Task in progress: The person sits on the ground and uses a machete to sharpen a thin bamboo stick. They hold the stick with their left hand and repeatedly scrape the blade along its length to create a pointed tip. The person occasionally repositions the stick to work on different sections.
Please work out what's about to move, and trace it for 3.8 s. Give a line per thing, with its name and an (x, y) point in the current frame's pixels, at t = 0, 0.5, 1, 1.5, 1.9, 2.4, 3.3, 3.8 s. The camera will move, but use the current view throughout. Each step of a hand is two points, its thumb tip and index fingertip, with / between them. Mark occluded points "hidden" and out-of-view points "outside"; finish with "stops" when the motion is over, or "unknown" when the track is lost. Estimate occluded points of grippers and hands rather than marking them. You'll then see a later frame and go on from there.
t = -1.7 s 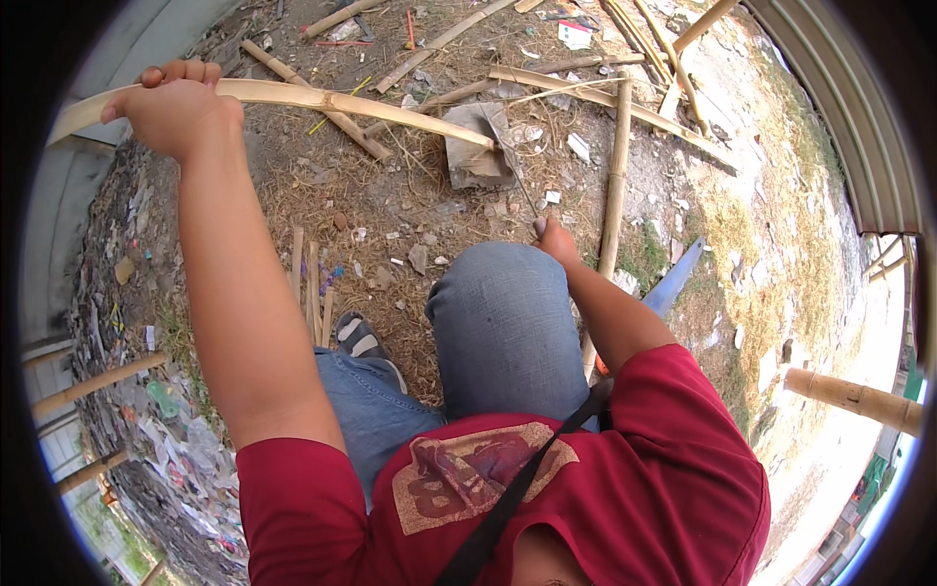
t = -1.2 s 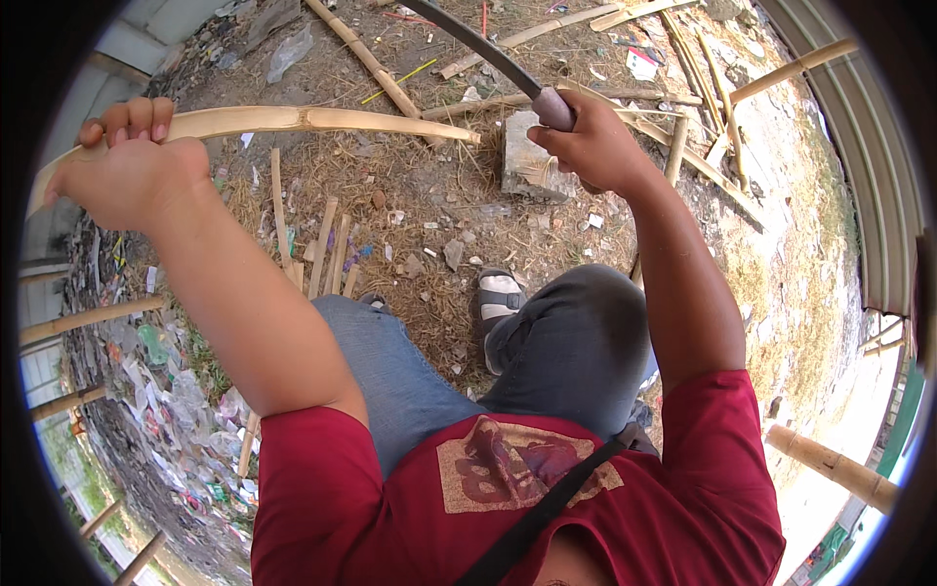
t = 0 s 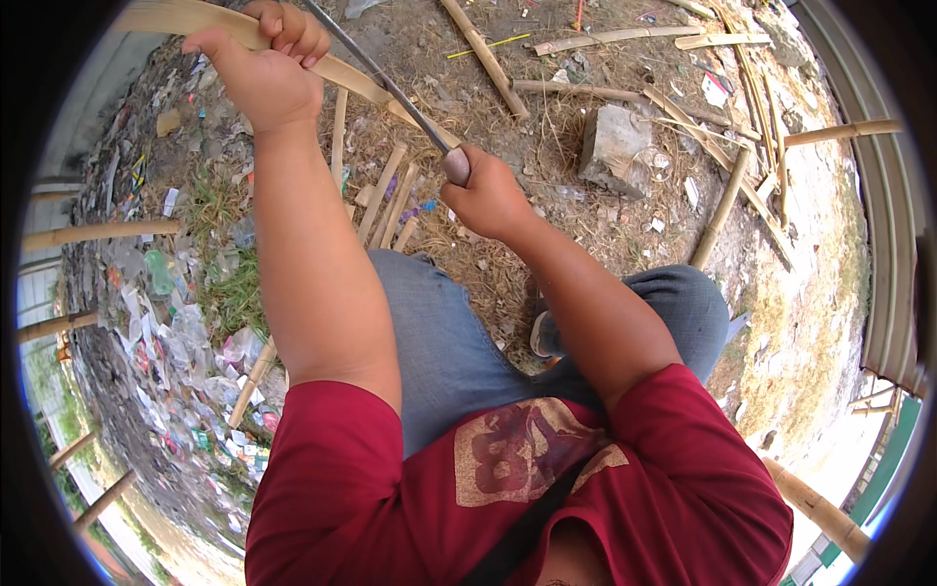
flat split bamboo stick: (331, 69) (345, 62) (334, 62) (257, 27) (257, 30) (260, 33) (306, 73) (311, 77)
machete: (388, 85) (430, 110) (408, 92) (426, 104) (460, 139) (467, 146) (463, 152) (467, 166)
left hand: (166, 52)/(273, 34) (169, 34)/(276, 23) (161, 42)/(262, 34) (183, 39)/(280, 40) (182, 42)/(282, 38) (172, 46)/(276, 31) (155, 74)/(251, 44) (150, 84)/(242, 47)
right hand: (448, 186)/(453, 170) (448, 198)/(457, 186) (438, 190)/(444, 178) (451, 194)/(458, 184) (474, 209)/(481, 203) (473, 211)/(480, 204) (477, 224)/(486, 214) (477, 227)/(486, 217)

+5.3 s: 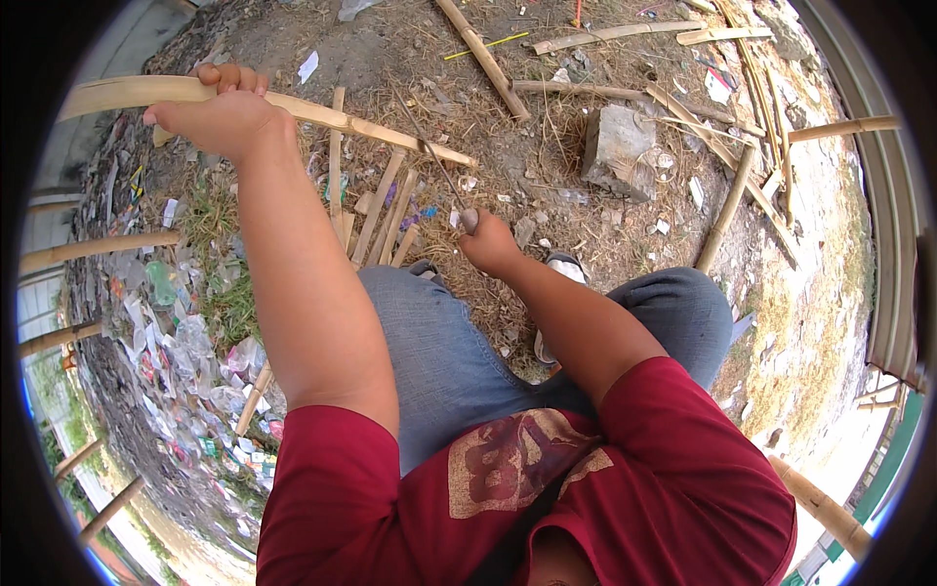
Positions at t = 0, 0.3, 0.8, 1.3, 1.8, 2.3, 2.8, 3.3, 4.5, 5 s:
flat split bamboo stick: (288, 105) (287, 109) (282, 109) (277, 108) (287, 105) (295, 108) (289, 101) (269, 98) (242, 94) (260, 93)
machete: (438, 164) (398, 148) (390, 141) (383, 135) (388, 136) (386, 137) (423, 154) (430, 153) (420, 77) outside
left hand: (137, 132)/(216, 80) (133, 137)/(207, 85) (135, 135)/(204, 90) (147, 110)/(198, 91) (152, 99)/(202, 79) (154, 94)/(196, 80) (159, 82)/(202, 78) (158, 92)/(206, 77) (151, 111)/(215, 76) (186, 80)/(263, 77)
right hand: (464, 235)/(473, 224) (439, 234)/(444, 218) (424, 223)/(432, 210) (420, 227)/(428, 210) (428, 226)/(434, 209) (423, 227)/(432, 212) (444, 233)/(453, 220) (433, 228)/(435, 229) (439, 157)/(454, 146) (485, 96)/(498, 80)

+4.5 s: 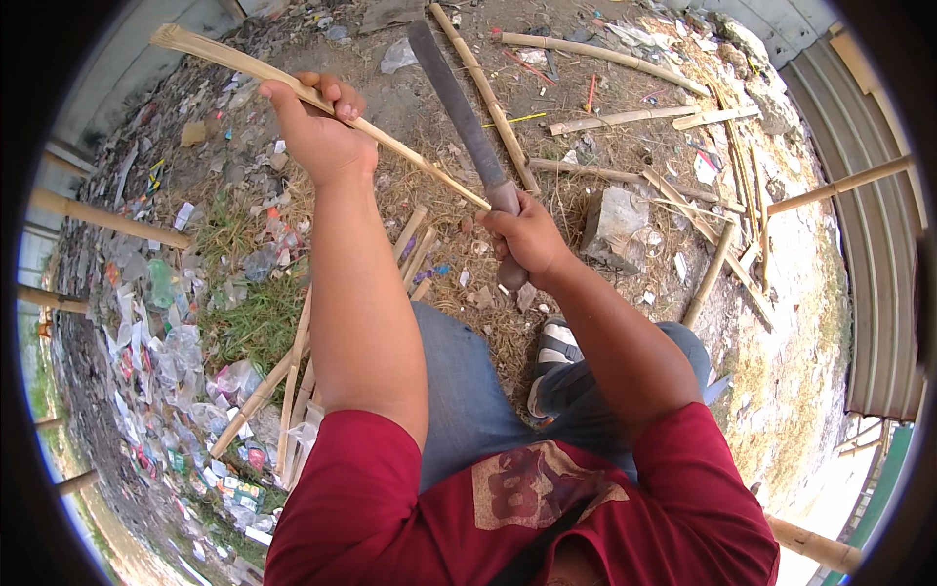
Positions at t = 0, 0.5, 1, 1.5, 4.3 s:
flat split bamboo stick: (340, 114) (376, 120) (448, 129) (529, 111) (625, 142)
machete: (476, 144) (536, 79) (512, 74) (575, 58) (691, 131)
left hand: (252, 91)/(317, 87) (308, 79)/(382, 108) (385, 72)/(473, 110) (488, 74)/(512, 89) unknown
right hand: (481, 216)/(493, 209) (536, 172)/(543, 160) (489, 195)/(499, 163) (533, 170)/(549, 154) (622, 158)/(629, 156)

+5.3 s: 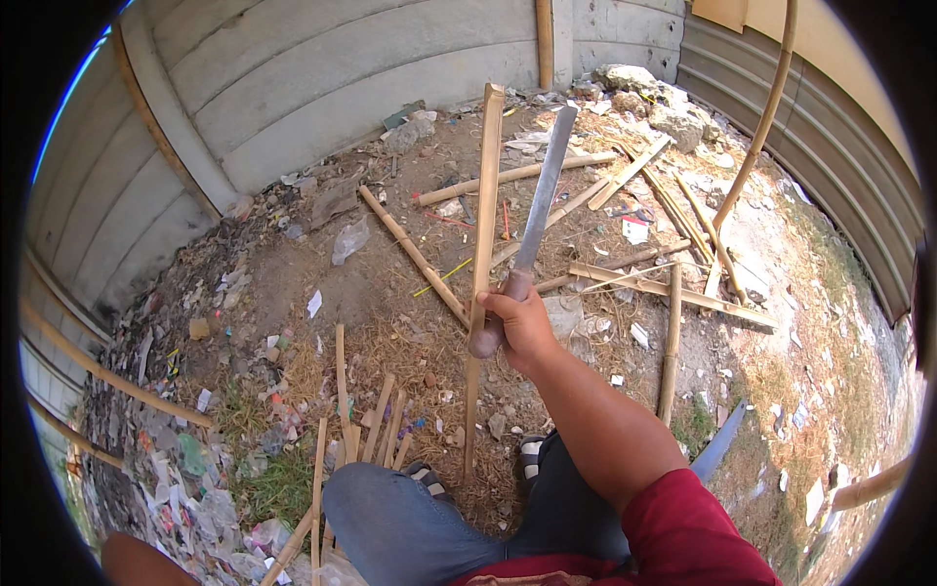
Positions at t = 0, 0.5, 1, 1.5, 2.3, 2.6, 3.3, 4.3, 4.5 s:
flat split bamboo stick: (482, 271) (480, 285) (493, 278) (399, 280) (420, 320) (453, 303) (420, 277) (430, 289) (436, 290)
machete: (536, 220) (545, 223) (607, 215) (416, 264) (425, 303) (396, 331) (377, 319) (381, 314) (395, 301)
right hand: (481, 297)/(491, 289) (485, 279)/(492, 276) (534, 240)/(546, 240) (480, 303)/(491, 287) (495, 323)/(504, 311) (470, 347)/(476, 332) (472, 331)/(472, 319) (465, 339)/(464, 329) (476, 330)/(476, 321)

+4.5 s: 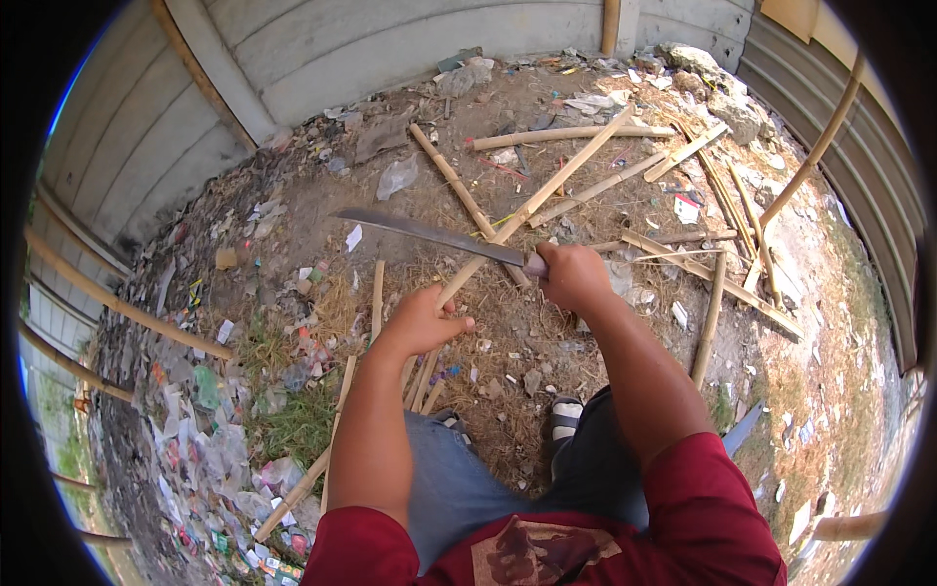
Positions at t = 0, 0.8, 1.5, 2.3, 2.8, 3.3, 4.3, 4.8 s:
flat split bamboo stick: (502, 236) (488, 257) (470, 250) (485, 257) (458, 241) (456, 251) (451, 275) (455, 296)
machete: (457, 242) (435, 282) (507, 212) (519, 206) (541, 170) (454, 273) (526, 183) (472, 250)
left hand: (475, 330)/(447, 318) (458, 335)/(429, 328) (447, 324)/(416, 329) (450, 324)/(420, 329) (388, 351)/(362, 355) (379, 374)/(353, 376) (370, 407)/(341, 415) (357, 399)/(332, 406)
right hand: (538, 283)/(538, 273) (529, 292)/(528, 283) (567, 266)/(571, 259) (571, 265)/(578, 258) (572, 251)/(580, 246) (554, 295)/(550, 283) (576, 265)/(585, 256) (547, 294)/(556, 278)

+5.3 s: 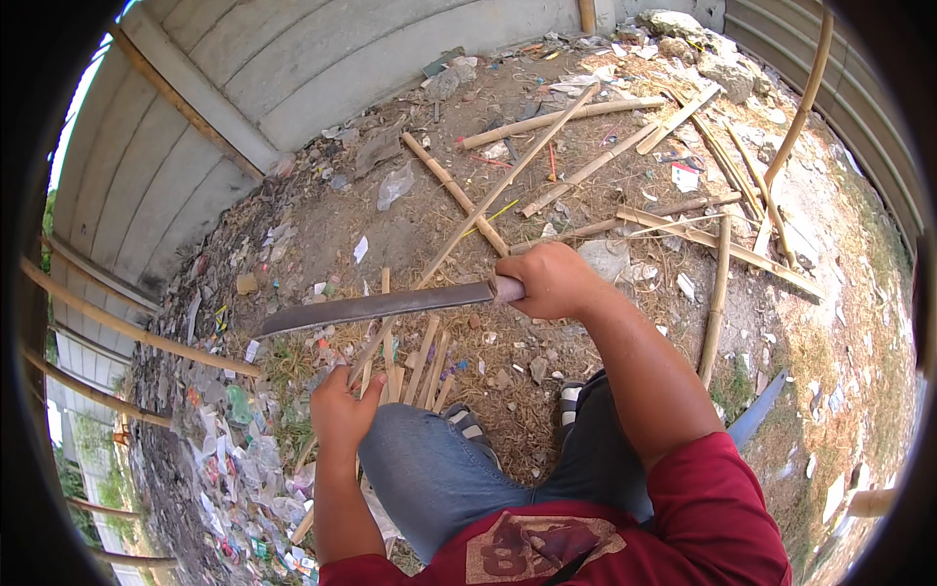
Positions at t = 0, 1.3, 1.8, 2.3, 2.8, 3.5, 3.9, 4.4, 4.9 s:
flat split bamboo stick: (436, 265) (440, 274) (444, 266) (440, 285) (427, 282) (414, 296) stops
machete: (410, 302) (456, 200) (425, 276) (422, 259) (433, 260) (408, 275) (438, 252) (441, 232) (407, 310)
left hand: (383, 378)/(358, 377) (402, 392)/(373, 397) (408, 396)/(381, 395) (414, 399)/(388, 399) (401, 409)/(374, 412) (386, 415)/(359, 417) (377, 423)/(348, 423) (365, 430)/(338, 430) (360, 416)/(336, 426)
right hand: (508, 302)/(514, 286) (528, 262)/(537, 254) (512, 300)/(529, 287) (517, 289)/(517, 277) (526, 280)/(523, 268) (512, 296)/(509, 284) (529, 280)/(527, 268) (527, 274)/(527, 260) (505, 290)/(503, 279)

